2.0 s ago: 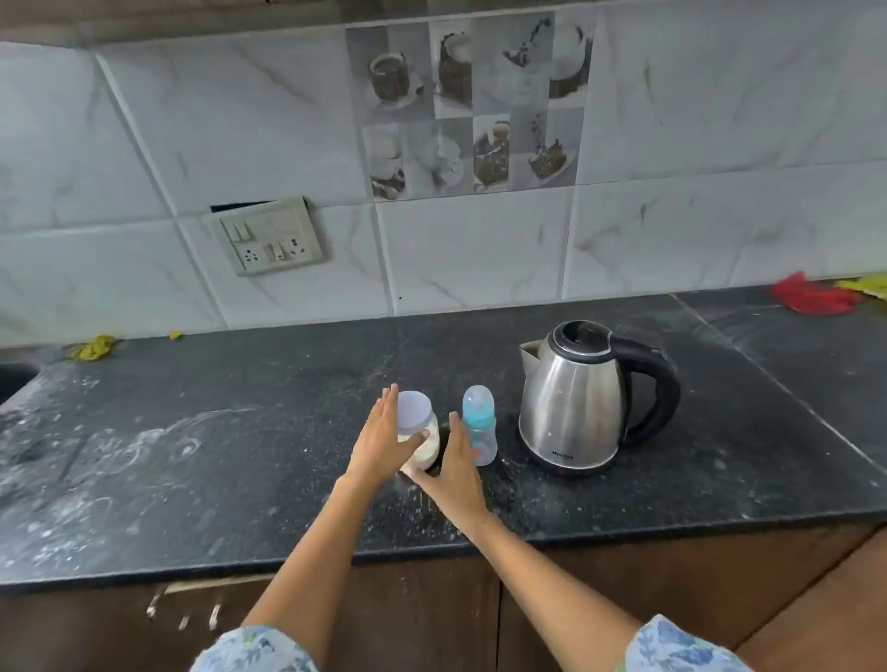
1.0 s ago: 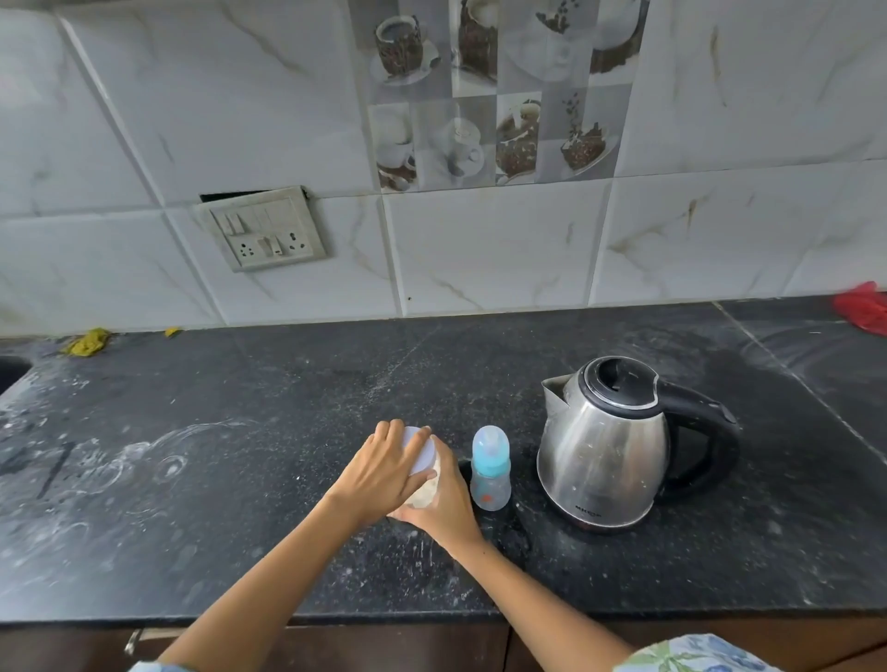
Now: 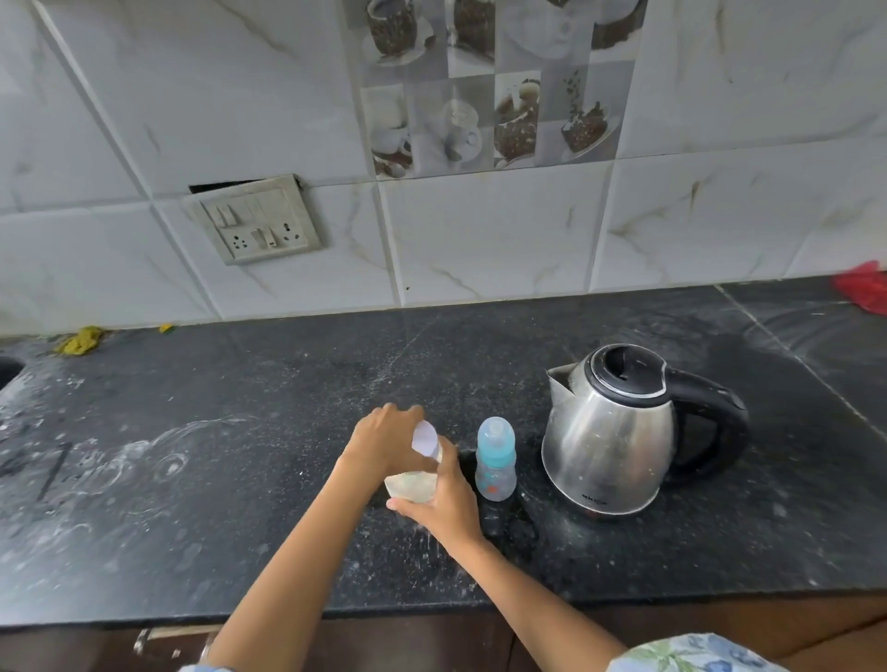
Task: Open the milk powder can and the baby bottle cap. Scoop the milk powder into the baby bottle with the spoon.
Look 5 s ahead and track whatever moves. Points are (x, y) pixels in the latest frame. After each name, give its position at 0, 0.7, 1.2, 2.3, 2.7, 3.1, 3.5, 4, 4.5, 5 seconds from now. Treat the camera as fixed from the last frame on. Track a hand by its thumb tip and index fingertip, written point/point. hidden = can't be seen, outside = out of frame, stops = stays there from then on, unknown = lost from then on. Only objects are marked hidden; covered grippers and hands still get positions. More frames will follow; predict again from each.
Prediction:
lavender jar lid: (421, 441) (370, 544) (386, 563) (391, 550) stops
blue bottle cap with clear dome: (496, 441) (496, 441) (496, 441) (494, 441) (491, 440) (491, 426) (484, 518) (477, 542) stops
left hand: (440, 461)/(417, 416) (402, 563)/(355, 538) (429, 559)/(393, 528) (513, 457)/(494, 413) (501, 462)/(487, 420) (514, 433)/(486, 399) (500, 541)/(492, 492) (473, 520)/(457, 479) (448, 483)/(384, 433) (439, 486)/(406, 430)
right hand: (384, 504)/(431, 439) (439, 521)/(451, 486) (501, 520)/(512, 492) (478, 476)/(501, 459) (472, 481)/(503, 465) (470, 482)/(504, 461) (522, 517)/(532, 473) (508, 496)/(501, 472) (460, 442)/(455, 433) (427, 455)/(433, 446)

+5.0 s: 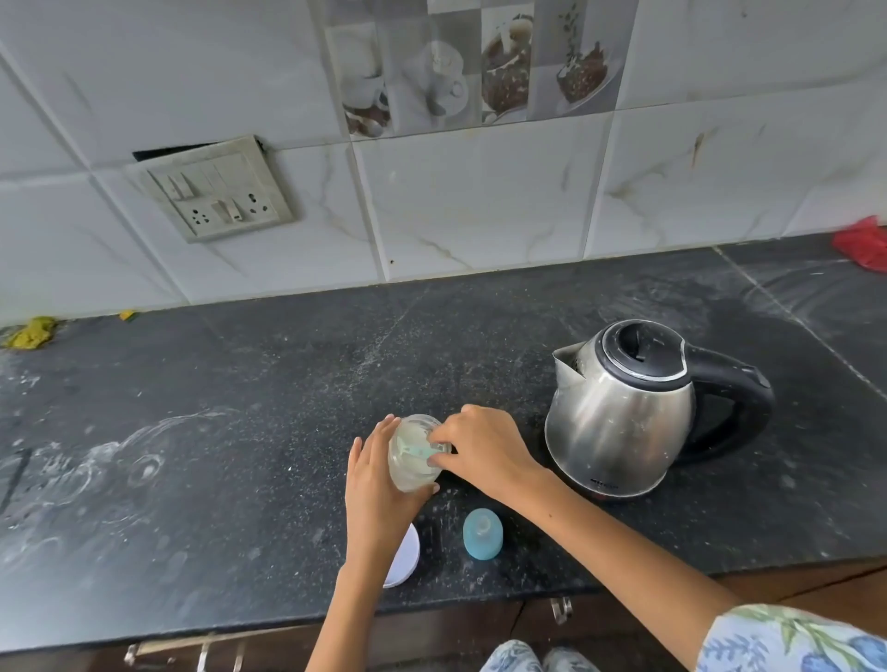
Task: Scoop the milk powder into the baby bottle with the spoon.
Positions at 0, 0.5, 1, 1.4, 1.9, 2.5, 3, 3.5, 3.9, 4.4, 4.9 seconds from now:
small light blue scoop: (420, 450) (425, 449) (426, 443) (427, 439) (431, 441) (432, 450) (433, 457) (430, 447) (430, 441) (433, 440) (489, 424)
left hand: (439, 480)/(401, 422) (441, 477)/(410, 417) (441, 475)/(410, 418) (436, 483)/(399, 418) (429, 484)/(388, 419) (440, 480)/(405, 425) (443, 486)/(387, 428) (440, 487)/(389, 431) (442, 488)/(389, 432) (442, 487)/(387, 428) (459, 459)/(425, 414)
right hand: (426, 449)/(431, 437) (464, 456)/(450, 456) (428, 465)/(422, 452) (448, 441)/(445, 431) (456, 448)/(451, 438) (429, 463)/(416, 463) (455, 468)/(455, 457) (457, 456)/(450, 449) (458, 450)/(452, 444) (461, 448)/(453, 444) (525, 447)/(525, 438)

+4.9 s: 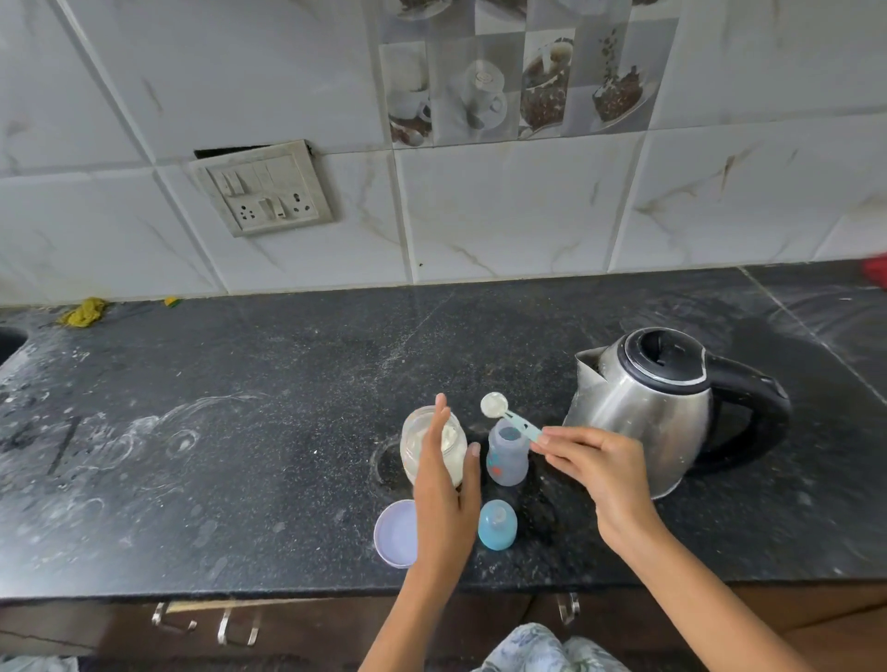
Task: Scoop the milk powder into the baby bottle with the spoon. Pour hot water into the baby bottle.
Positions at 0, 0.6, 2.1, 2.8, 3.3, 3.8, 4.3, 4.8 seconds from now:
clear baby bottle: (507, 453) (523, 446) (536, 440) (539, 434) (534, 431) (530, 453) (531, 458) (532, 463)
small light blue scoop: (513, 417) (547, 435) (539, 423) (538, 423) (534, 425) (536, 425) (445, 427) (435, 441)
left hand: (482, 447)/(453, 403) (530, 464)/(499, 411) (538, 458)/(511, 408) (536, 456)/(512, 403) (533, 454)/(507, 411) (534, 481)/(499, 421) (469, 501)/(455, 478) (544, 492)/(500, 429)
right hand: (547, 441)/(547, 432) (576, 456)/(578, 448) (572, 450)/(561, 433) (574, 449)/(561, 431) (572, 444)/(558, 431) (566, 430)/(562, 419) (453, 423)/(462, 415) (647, 444)/(653, 429)

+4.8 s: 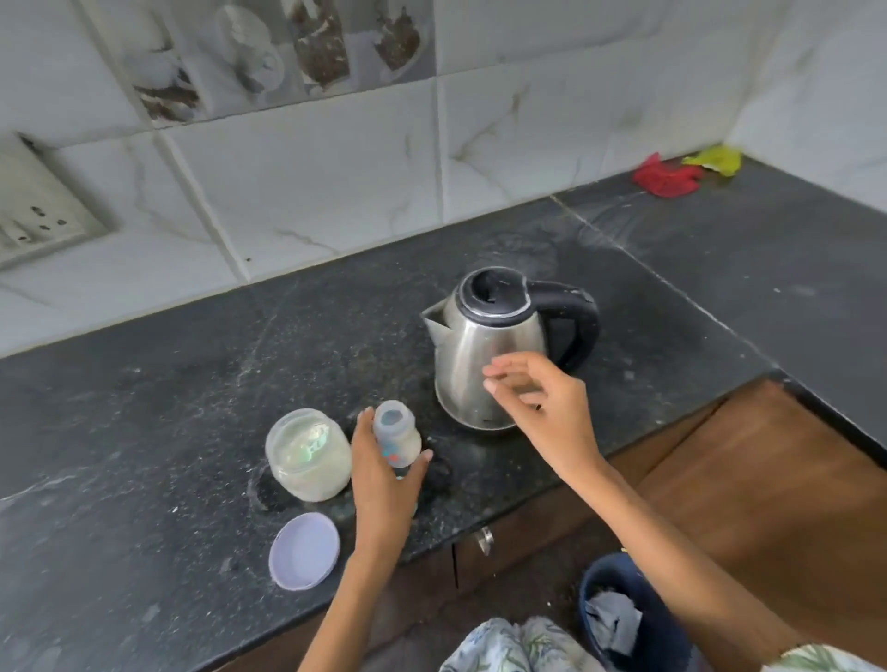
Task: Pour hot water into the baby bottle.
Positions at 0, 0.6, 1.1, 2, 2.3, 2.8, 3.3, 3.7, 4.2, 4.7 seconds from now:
clear baby bottle: (396, 435) (410, 416) (412, 401) (408, 413) (401, 414) (401, 418) stops
steel electric kettle: (489, 348) (497, 351) (526, 341) (526, 353) (520, 354) (522, 357) (523, 356) (526, 356) (528, 358) (531, 361)
left hand: (429, 452)/(372, 408) (432, 414)/(394, 396) (437, 412)/(403, 386) (427, 427)/(402, 392) (418, 429)/(396, 395) (417, 431)/(394, 395) (420, 430)/(396, 395) (421, 431)/(395, 394) (423, 434)/(399, 398) (427, 435)/(402, 399)
right hand: (498, 377)/(500, 362) (541, 321)/(535, 281) (530, 300)/(514, 259) (493, 324)/(478, 289) (485, 326)/(471, 292) (481, 328)/(467, 295) (481, 328)/(468, 296) (481, 326)/(470, 295) (482, 330)/(471, 297) (488, 330)/(473, 296)

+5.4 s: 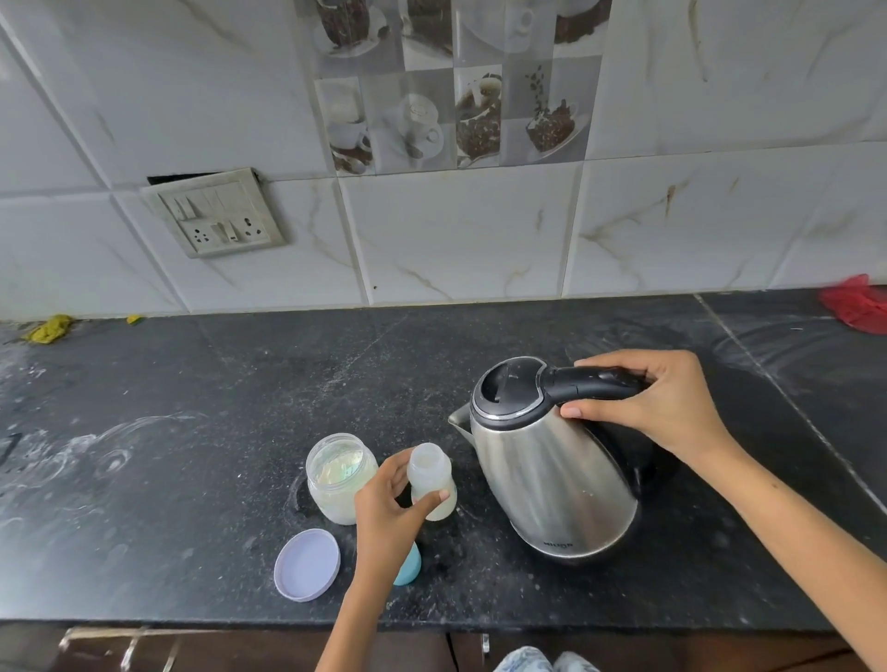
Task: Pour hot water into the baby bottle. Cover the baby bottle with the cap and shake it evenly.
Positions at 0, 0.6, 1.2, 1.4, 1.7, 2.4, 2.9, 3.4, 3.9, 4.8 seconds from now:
clear baby bottle: (431, 482) (430, 478) (397, 492) (362, 501) (342, 515) (415, 538) (386, 495) (369, 493) (351, 493) (371, 475)
blue bottle cap with clear dome: (407, 564) (407, 564) (407, 564) (407, 564) (397, 559) (465, 510) (421, 426) (388, 419) (367, 413) (347, 387)
steel electric kettle: (547, 460) (532, 447) (512, 444) stops
left hand: (446, 495)/(423, 455) (447, 492)/(424, 452) (410, 511)/(386, 463) (377, 521)/(352, 469) (358, 535)/(336, 482) (437, 563)/(410, 502) (398, 511)/(394, 459) (393, 493)/(379, 448) (378, 487)/(364, 436) (359, 432)/(347, 371)
right hand: (569, 421)/(573, 370) (579, 427)/(598, 391) (490, 461)/(497, 438) (424, 534)/(432, 506) (377, 586)/(393, 529) (443, 531)/(470, 483) (412, 445)/(426, 384) (334, 451)/(387, 391) (355, 460)/(367, 382) (345, 479)/(395, 418)

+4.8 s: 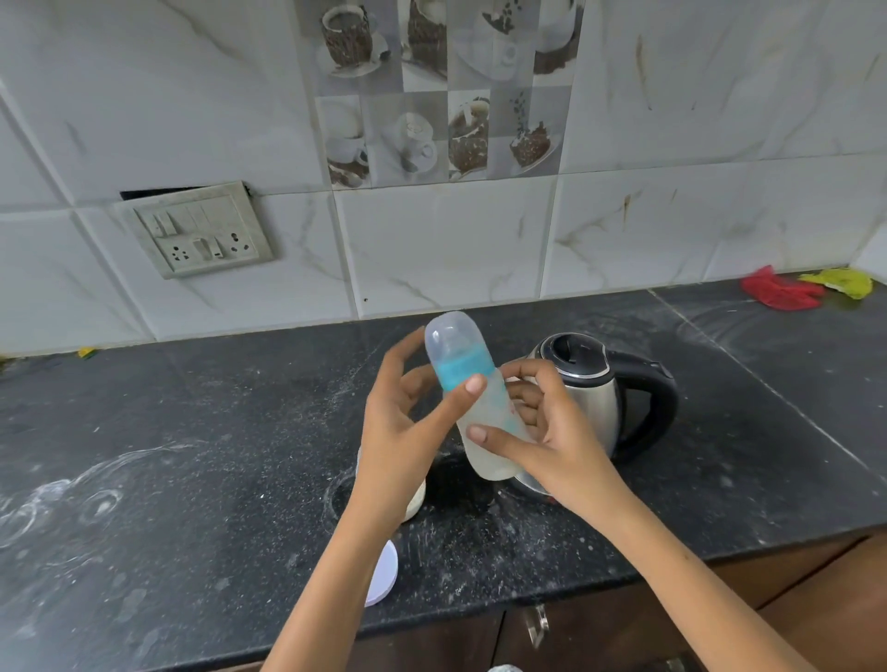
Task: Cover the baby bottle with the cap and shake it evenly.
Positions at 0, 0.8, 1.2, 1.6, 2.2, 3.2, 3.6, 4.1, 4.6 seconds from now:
clear baby bottle: (492, 430) (501, 446) (514, 435) (514, 441) (515, 431) (505, 468) (509, 492) (508, 474) (550, 446)
blue bottle cap with clear dome: (459, 352) (473, 355) (473, 367) (489, 365) (541, 366) (476, 396) (488, 398) (485, 388) (605, 383)
left hand: (487, 386)/(450, 340) (484, 377)/(487, 348) (507, 387)/(472, 334) (505, 391)/(488, 336) (466, 387)/(468, 343) (506, 416)/(482, 386) (496, 420)/(492, 389) (523, 417)/(500, 373) (493, 526)/(484, 482)
right hand: (471, 435)/(493, 381) (504, 428)/(479, 398) (475, 447)/(507, 385) (494, 441)/(520, 361) (545, 410)/(519, 354) (472, 475)/(489, 413) (488, 480)/(482, 448) (486, 473)/(484, 414) (556, 459)/(597, 358)

